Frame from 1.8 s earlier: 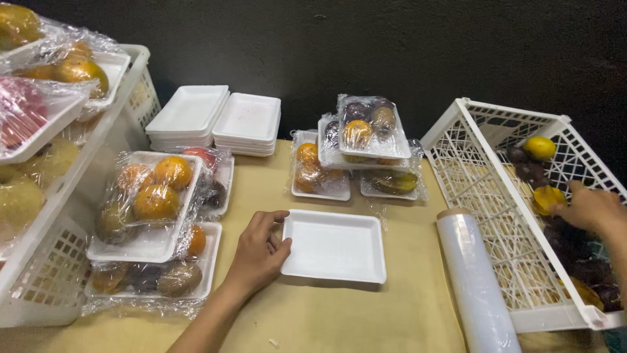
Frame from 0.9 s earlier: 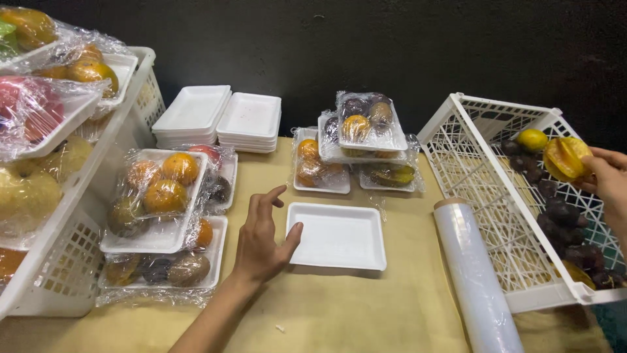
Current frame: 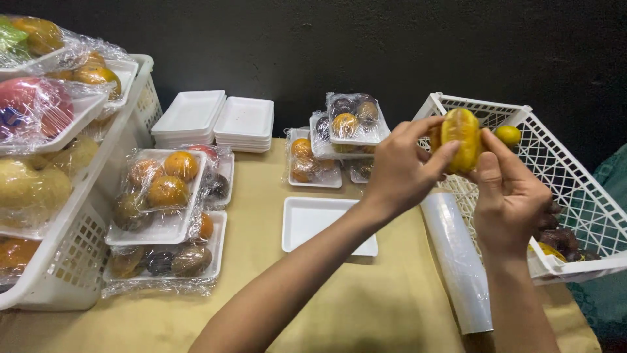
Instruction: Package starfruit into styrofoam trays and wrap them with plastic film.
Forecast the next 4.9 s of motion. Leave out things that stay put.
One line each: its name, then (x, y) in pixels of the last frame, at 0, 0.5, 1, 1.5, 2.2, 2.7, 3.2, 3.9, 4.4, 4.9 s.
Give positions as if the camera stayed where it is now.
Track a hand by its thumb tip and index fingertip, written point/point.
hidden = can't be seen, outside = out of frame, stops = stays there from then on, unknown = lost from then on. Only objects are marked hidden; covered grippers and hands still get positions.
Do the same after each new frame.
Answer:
yellow starfruit: (460, 139) (333, 185) (302, 211) (303, 213) (305, 216) stops
yellow starfruit: (550, 252) (550, 252) (550, 252) (550, 252) (550, 252) (550, 252) (550, 252) (546, 241) (524, 174) (419, 162)
left hand: (455, 145)/(446, 120) (327, 186)/(323, 169) (291, 208)/(294, 198) (290, 215)/(293, 202) (292, 216)/(294, 203) (292, 216)/(294, 203) (307, 208)/(308, 194) (327, 200)/(332, 188) (429, 200)/(440, 183) (406, 164)/(405, 152)
right hand: (487, 153)/(488, 133) (347, 184)/(347, 167) (306, 208)/(311, 194) (311, 211)/(313, 198) (314, 215)/(311, 203) (385, 195)/(384, 174) (545, 235)/(552, 225) (555, 238)/(558, 241) (552, 170)/(548, 165) (441, 158)/(435, 152)

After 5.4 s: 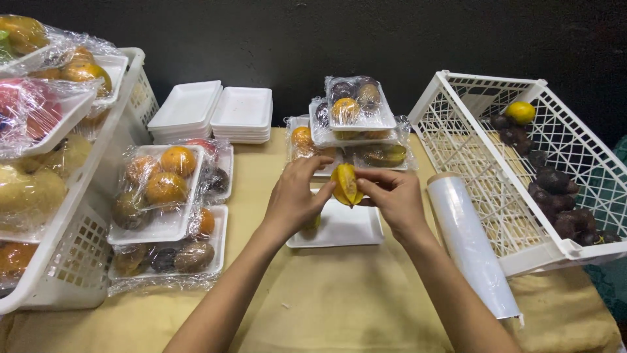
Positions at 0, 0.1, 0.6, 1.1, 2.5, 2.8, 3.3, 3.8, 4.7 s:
yellow starfruit: (346, 184) (338, 193) (330, 209) (332, 209) stops
yellow-orange citrus fruit: (520, 113) (520, 113) (520, 113) (520, 113) (520, 113) (520, 113) (514, 105) (520, 106) (466, 155)
left hand: (332, 186)/(332, 163) (324, 188)/(331, 171) (322, 205)/(325, 192) (321, 202)/(323, 191) (386, 201)/(394, 194) (400, 206)/(407, 198) (405, 197)/(414, 194) (435, 196)/(442, 187) (435, 188)/(426, 150)
right hand: (354, 181)/(353, 169) (346, 190)/(345, 177) (339, 207)/(336, 196) (342, 205)/(339, 196) (560, 164)/(569, 163) (527, 141)/(537, 117) (506, 125)/(526, 108) (515, 129)/(509, 108) (449, 199)/(465, 136)

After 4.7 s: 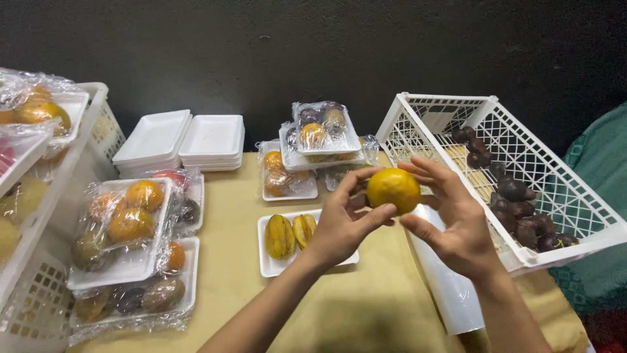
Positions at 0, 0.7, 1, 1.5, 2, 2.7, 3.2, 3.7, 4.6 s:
yellow-orange citrus fruit: (393, 190) (322, 240) (320, 240) (313, 247) stops
roll of plastic film: (446, 270) (446, 270) (446, 270) (439, 255) (426, 262) (413, 242) (400, 233) (397, 230) (404, 224)
left hand: (392, 210)/(383, 173) (312, 252)/(313, 212) (309, 254)/(310, 220) (313, 249)/(314, 211) (389, 279)/(383, 253) (383, 229)/(379, 229) (357, 215)/(361, 216) (379, 230)/(370, 223) (368, 234)/(365, 237)
right hand: (404, 220)/(414, 160) (331, 248)/(333, 212) (330, 250)/(327, 214) (395, 224)/(397, 203) (416, 241)/(425, 218) (414, 230)/(425, 210) (398, 230)/(418, 202) (390, 230)/(413, 199) (396, 226)/(426, 198)

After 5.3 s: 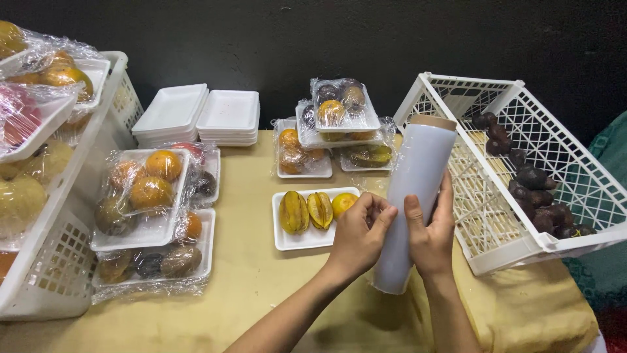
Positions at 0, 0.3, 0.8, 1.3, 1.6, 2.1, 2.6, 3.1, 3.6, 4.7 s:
roll of plastic film: (413, 204) (401, 200) (405, 193) (406, 201) (390, 205) (365, 208) (378, 235) (388, 223) (411, 230) (423, 223)
left hand: (395, 207)/(389, 211) (371, 197)/(362, 200) (365, 195)/(359, 199) (344, 196)/(341, 198) (325, 199)/(327, 183) (299, 206)/(303, 196) (301, 232)/(298, 213) (275, 217)/(298, 206) (256, 220)/(285, 199) (249, 219)/(256, 200)
right hand: (408, 193)/(443, 161) (400, 213)/(405, 179) (383, 207)/(431, 164) (387, 210)/(403, 188) (372, 199)/(379, 188) (349, 204)/(360, 190) (369, 229)/(379, 210) (390, 228)/(384, 209) (408, 230)/(406, 204) (414, 218)/(433, 178)

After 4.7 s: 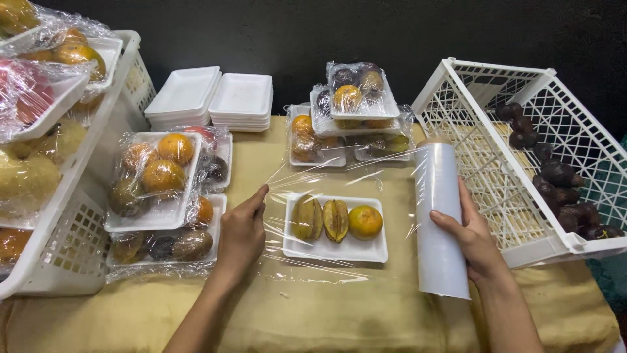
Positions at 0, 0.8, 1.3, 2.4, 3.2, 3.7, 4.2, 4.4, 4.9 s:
left hand: (260, 206)/(267, 187) (287, 204)/(287, 186) (415, 288)/(410, 289) (393, 313)/(397, 322) (266, 200)/(264, 205) (255, 195)/(269, 180) (239, 193)/(252, 177) (240, 196)/(246, 174) (240, 224)/(251, 193)
right hand: (432, 213)/(453, 172) (430, 205)/(450, 172) (435, 207)/(446, 173) (438, 200)/(457, 172) (444, 208)/(450, 186) (449, 213)/(455, 174) (436, 216)/(462, 176) (440, 209)/(465, 177) (437, 215)/(458, 184)

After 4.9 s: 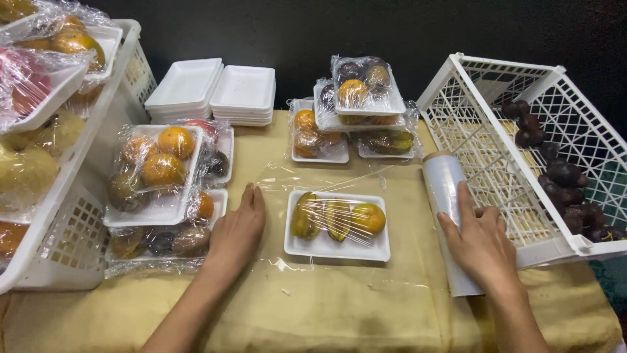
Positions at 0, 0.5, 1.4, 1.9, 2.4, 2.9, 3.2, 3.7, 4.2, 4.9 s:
yellow starfruit: (307, 216) (307, 216) (307, 216) (319, 195) (328, 188) (333, 192) (338, 190) (334, 182) (306, 186) (315, 189)
yellow starfruit: (338, 219) (338, 219) (338, 219) (349, 203) (362, 195) (366, 195) (374, 190) (377, 180) (346, 184) (354, 185)
yellow-orange citrus fruit: (368, 220) (368, 220) (368, 220) (380, 209) (395, 200) (403, 197) (413, 188) (425, 178) (392, 181) (396, 181)
white styrofoam tray: (337, 227) (337, 227) (336, 227) (347, 211) (360, 202) (371, 204) (381, 198) (389, 190) (362, 192) (361, 194)
roll of plastic film: (454, 223) (455, 223) (443, 228) (443, 228) (443, 228) (443, 228) (455, 232) (407, 261) (363, 272) (363, 272)
left hand: (242, 220)/(254, 189) (246, 187)/(238, 154) (327, 230)/(285, 195) (321, 207)/(297, 179) (332, 194)/(318, 168) (342, 179)/(338, 188) (341, 177)/(343, 187) (332, 173)/(343, 179) (303, 174)/(319, 175) (317, 178)/(329, 183)
right hand: (443, 214)/(465, 183) (442, 214)/(463, 180) (373, 224)/(388, 202) (406, 217)/(412, 192) (421, 211)/(432, 183) (444, 205)/(446, 175) (447, 215)/(464, 190) (419, 211)/(416, 186) (424, 206)/(402, 194) (407, 187)/(383, 174)

